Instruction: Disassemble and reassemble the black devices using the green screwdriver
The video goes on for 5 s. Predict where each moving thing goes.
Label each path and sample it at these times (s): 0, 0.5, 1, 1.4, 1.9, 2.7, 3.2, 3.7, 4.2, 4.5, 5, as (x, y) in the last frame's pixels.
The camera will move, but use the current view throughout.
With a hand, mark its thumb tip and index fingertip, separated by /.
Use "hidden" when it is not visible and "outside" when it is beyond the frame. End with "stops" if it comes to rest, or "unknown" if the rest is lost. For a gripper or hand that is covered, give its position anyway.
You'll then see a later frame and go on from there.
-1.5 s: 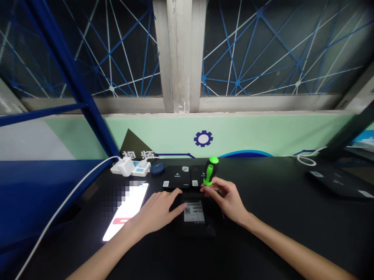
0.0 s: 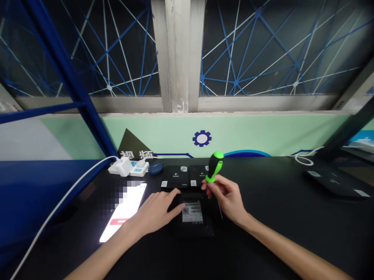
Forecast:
green and black screwdriver: (213, 171) (235, 195) (228, 201) (230, 201) (235, 197) (238, 194) (239, 190) (232, 180) (208, 175) stops
black device with white label: (193, 215) (193, 215) (193, 215) (194, 217) (193, 228) (193, 228) (192, 223) stops
left hand: (184, 204)/(181, 196) (184, 206)/(182, 197) (184, 206)/(188, 191) (184, 206)/(187, 193) (184, 208)/(175, 206) (183, 205)/(179, 204) (179, 196)/(171, 206) (178, 196)/(168, 209) (179, 196)/(174, 208) stops
right hand: (208, 183)/(204, 185) (210, 184)/(210, 193) (203, 191)/(204, 203) (205, 190)/(206, 203) (209, 184)/(210, 197) (211, 183)/(214, 200) (213, 184)/(221, 202) (207, 178)/(216, 197) (190, 179)/(205, 199) (191, 191)/(202, 193) (199, 197)/(204, 193)

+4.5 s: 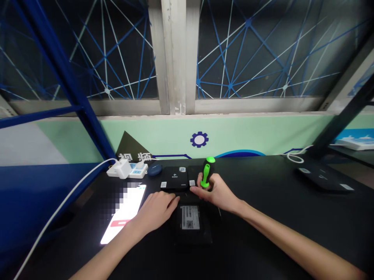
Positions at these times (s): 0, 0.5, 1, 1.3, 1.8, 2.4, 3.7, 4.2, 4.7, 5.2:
green and black screwdriver: (207, 174) (205, 176) (207, 177) (206, 178) (205, 178) (206, 178) (207, 182) (206, 177) (208, 175) (206, 173)
left hand: (178, 196)/(174, 207) (181, 196)/(173, 209) (183, 201)/(169, 210) (184, 206)/(167, 209) (184, 201)/(167, 209) stops
right hand: (190, 190)/(201, 192) (198, 195)/(203, 192) (199, 196)/(202, 193) (198, 195)/(202, 192) (198, 197)/(204, 191) (201, 196)/(206, 193) (202, 201)/(202, 199) (201, 196)/(203, 194) (201, 194)/(201, 194) (201, 191)/(202, 190)

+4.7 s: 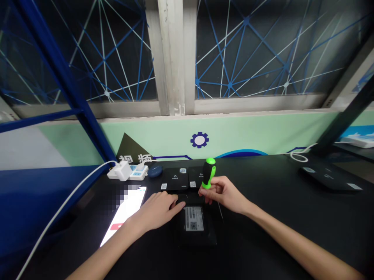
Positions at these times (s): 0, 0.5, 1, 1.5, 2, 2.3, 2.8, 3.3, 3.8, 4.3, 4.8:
green and black screwdriver: (208, 176) (206, 173) (207, 174) (204, 174) (205, 179) (204, 176) (204, 173) (209, 171) (226, 172) (227, 183) (226, 184)
left hand: (184, 202)/(172, 213) (185, 202)/(171, 213) (184, 202)/(171, 213) (185, 201)/(171, 212) (185, 201)/(171, 213) (185, 202)/(171, 213) (185, 202)/(171, 213) (185, 202)/(171, 213) (185, 202)/(170, 213) (185, 203)/(175, 204) (187, 206)/(190, 199)
right hand: (201, 196)/(201, 195) (201, 192)/(202, 192) (201, 191)/(201, 193) (201, 189)/(203, 191) (199, 198)/(204, 192) (200, 196)/(205, 193) (202, 190)/(201, 191) (205, 186)/(203, 188) (212, 173)/(212, 181) (210, 174)/(213, 193) (209, 176)/(211, 196)

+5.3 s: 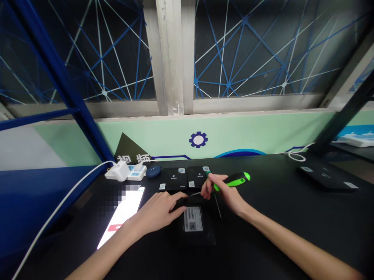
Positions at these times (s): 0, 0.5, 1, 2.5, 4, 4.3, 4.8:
green and black screwdriver: (227, 184) (225, 186) (225, 189) (228, 184) (223, 181) (208, 183) (208, 183)
left hand: (185, 207)/(188, 198) (186, 207)/(189, 200) (186, 206)/(190, 199) (185, 206)/(176, 205) (184, 202)/(172, 210) stops
right hand: (209, 174)/(212, 195) (207, 177)/(210, 199) (204, 181)/(210, 200) (208, 175)/(213, 196) (200, 191)/(211, 197) (198, 205)/(203, 203) (199, 206)/(205, 200)

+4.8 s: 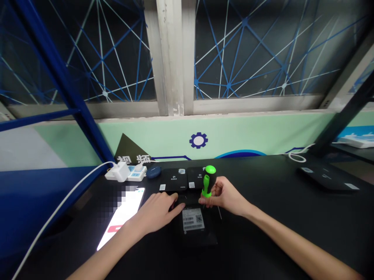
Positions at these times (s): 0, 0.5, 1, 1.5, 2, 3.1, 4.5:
right hand: (200, 207)/(205, 201) (201, 206)/(204, 201) (202, 206)/(199, 205) (203, 207)/(204, 201) (203, 203)/(203, 204) (200, 208)/(201, 206) (199, 208)/(203, 203)

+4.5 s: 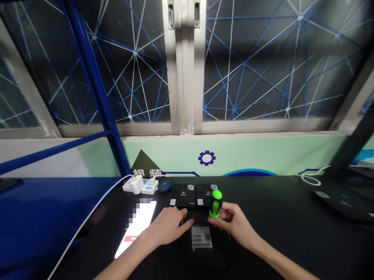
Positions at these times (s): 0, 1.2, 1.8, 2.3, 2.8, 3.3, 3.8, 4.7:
green and black screwdriver: (216, 206) (216, 200) (216, 197) (215, 202) (215, 198) (216, 200) (217, 205) (215, 202)
right hand: (208, 223)/(212, 220) (208, 217)/(213, 216) (210, 216)/(211, 215) (208, 220)/(215, 218) (210, 216)/(212, 217) stops

